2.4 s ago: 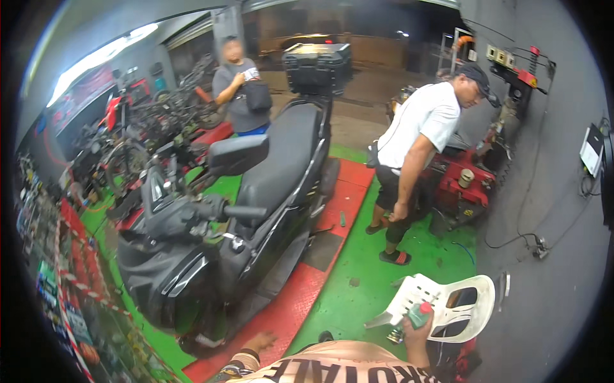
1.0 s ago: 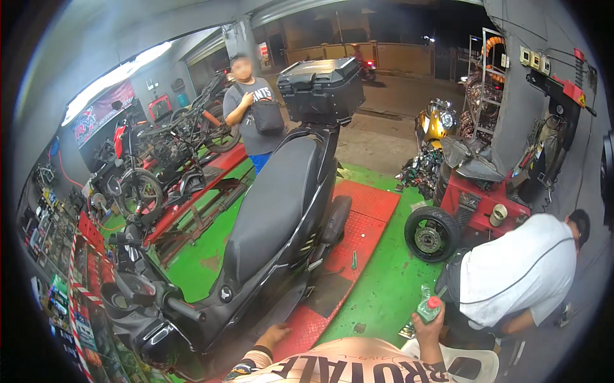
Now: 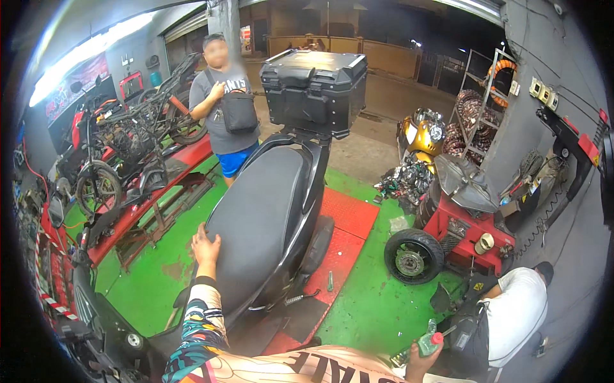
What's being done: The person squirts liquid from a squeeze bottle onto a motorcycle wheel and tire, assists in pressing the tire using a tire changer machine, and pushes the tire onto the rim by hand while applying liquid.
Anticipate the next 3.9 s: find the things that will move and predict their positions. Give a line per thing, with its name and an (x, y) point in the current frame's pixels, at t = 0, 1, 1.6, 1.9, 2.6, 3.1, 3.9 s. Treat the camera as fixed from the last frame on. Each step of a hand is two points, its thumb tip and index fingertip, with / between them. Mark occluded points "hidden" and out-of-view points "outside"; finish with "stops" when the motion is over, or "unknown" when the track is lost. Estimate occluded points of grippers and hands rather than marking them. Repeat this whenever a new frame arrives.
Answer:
green squeeze bottle with red cap: (424, 347) (411, 342) (412, 343) (412, 342) (409, 342) (406, 341) (404, 342)
left hand: (216, 238)/(203, 225) (222, 245)/(205, 234) (221, 244)/(209, 242) stops
right hand: (414, 346)/(438, 335) (400, 341)/(425, 331) (401, 342)/(427, 332) (401, 342)/(427, 331) (397, 341)/(422, 330) (395, 342)/(419, 331) (391, 342)/(416, 331)

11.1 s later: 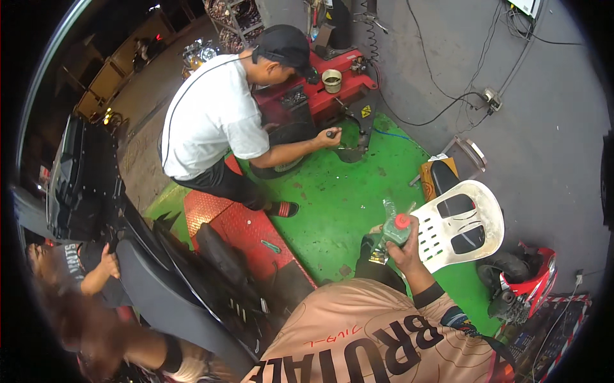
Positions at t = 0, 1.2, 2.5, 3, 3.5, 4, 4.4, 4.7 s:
green squeeze bottle with red cap: (393, 233) (402, 142) (439, 94) (436, 93) (434, 100) (422, 84) (407, 80) (401, 78)
bead breaker blade with long black lever handle: (343, 146) (343, 146) (343, 146) (330, 147) (338, 149) (347, 144) (344, 140) (340, 139)
right hand: (389, 244)/(401, 218) (396, 149)/(408, 133) (438, 94)/(443, 89) (435, 93)/(439, 89) (435, 94)/(438, 88) (423, 77)/(421, 67) (407, 73)/(403, 64) (400, 73)/(397, 65)

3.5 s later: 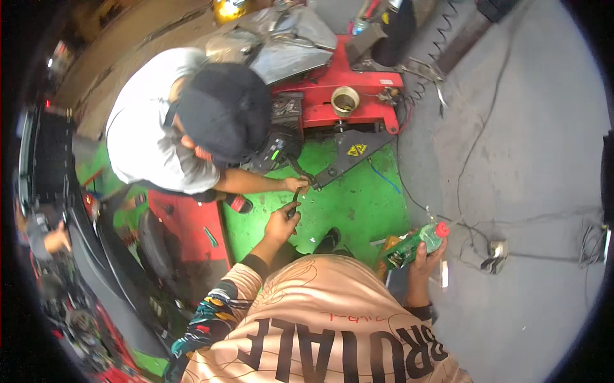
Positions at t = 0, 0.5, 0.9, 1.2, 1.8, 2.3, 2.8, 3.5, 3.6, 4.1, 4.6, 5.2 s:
green squeeze bottle with red cap: (418, 244) (416, 226) (401, 209) (396, 199) (395, 205) (399, 211) (396, 214) (408, 214) (404, 207) (341, 190) (287, 212) (284, 189)
bead breaker blade with long black lever handle: (296, 197) (301, 204) (301, 197) (299, 190) (299, 186) (303, 184) (296, 180) (281, 168) (281, 167) (277, 164) (279, 164) (284, 161)
left hand: (298, 215)/(299, 205) (301, 216)/(296, 204) (299, 207)/(294, 195) (299, 202)/(296, 192) (300, 194)/(295, 194) (301, 195)/(301, 194) (293, 194)/(291, 193) (276, 173)/(274, 169) (276, 171)/(274, 168) (267, 164)/(262, 165) (272, 184)/(277, 169) (248, 175)/(239, 156)
right hand: (422, 243)/(439, 227) (421, 225)/(437, 198) (404, 208)/(416, 180) (397, 198)/(409, 172) (398, 202)/(411, 175) (403, 208)/(416, 182) (402, 211)/(414, 187) (407, 213)/(422, 194) (397, 210)/(413, 190) (335, 197)/(342, 180) (280, 215)/(292, 204) (280, 196)/(291, 182)

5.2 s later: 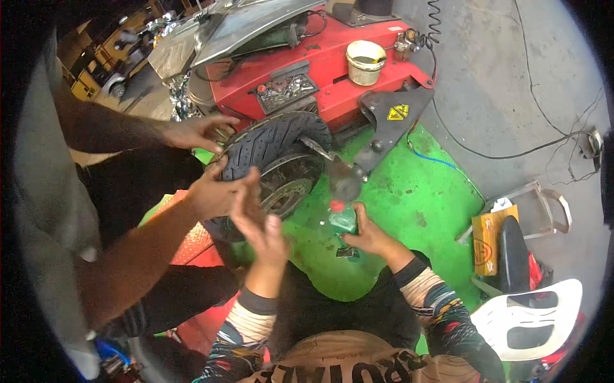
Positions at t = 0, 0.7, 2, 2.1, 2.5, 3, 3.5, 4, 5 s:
green squeeze bottle with red cap: (342, 224) (333, 205) (390, 232) (387, 233) (381, 226) (385, 226) (416, 221) (430, 224) (427, 222)
motorcycle wheel with black tire: (271, 174) (273, 173) (268, 180) (267, 178) (243, 180) (262, 184) (272, 178) stops
left hand: (278, 213)/(243, 179) (253, 190)/(232, 137) (230, 197)/(223, 150) (228, 195)/(221, 152) (192, 167)/(176, 132) (217, 181)/(205, 135) (243, 189)/(220, 141) (251, 191)/(226, 140) (267, 176)/(238, 139)
right hand: (342, 237)/(349, 207) (335, 222)/(337, 191) (382, 249)/(383, 231) (381, 248)/(383, 229) (378, 237)/(376, 223) (381, 239)/(381, 221) (408, 227)/(417, 212) (423, 227)/(431, 217) (283, 193)/(279, 188)

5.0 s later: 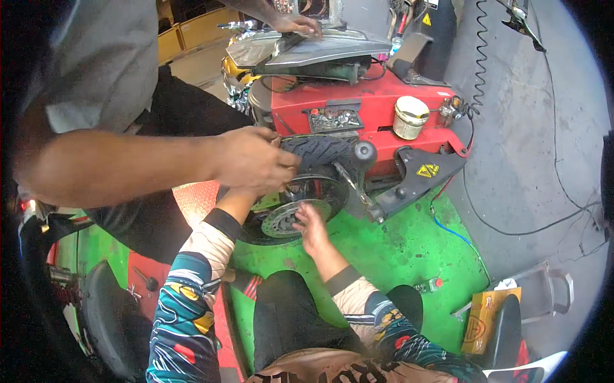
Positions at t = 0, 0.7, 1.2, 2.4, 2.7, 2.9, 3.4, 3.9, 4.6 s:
motorcycle wheel with black tire: (293, 191) (289, 193) (293, 191) (299, 214) (290, 218) (287, 219) (296, 229) (289, 232) (287, 234)
left hand: (297, 176)/(282, 140) (251, 222)/(221, 194) (249, 207)/(229, 184) (256, 231)/(241, 214) (250, 240)/(231, 225) (258, 275)/(252, 263) (286, 227)/(294, 182) (279, 222)/(279, 182) (274, 229)/(275, 186)
right hand: (303, 203)/(299, 202) (307, 200)/(298, 204) (297, 198)/(293, 200) (298, 219)/(294, 222) (287, 224)/(284, 227) (287, 230)/(287, 232) (279, 246)/(278, 247) (392, 274)/(393, 282) (418, 281)/(432, 274)

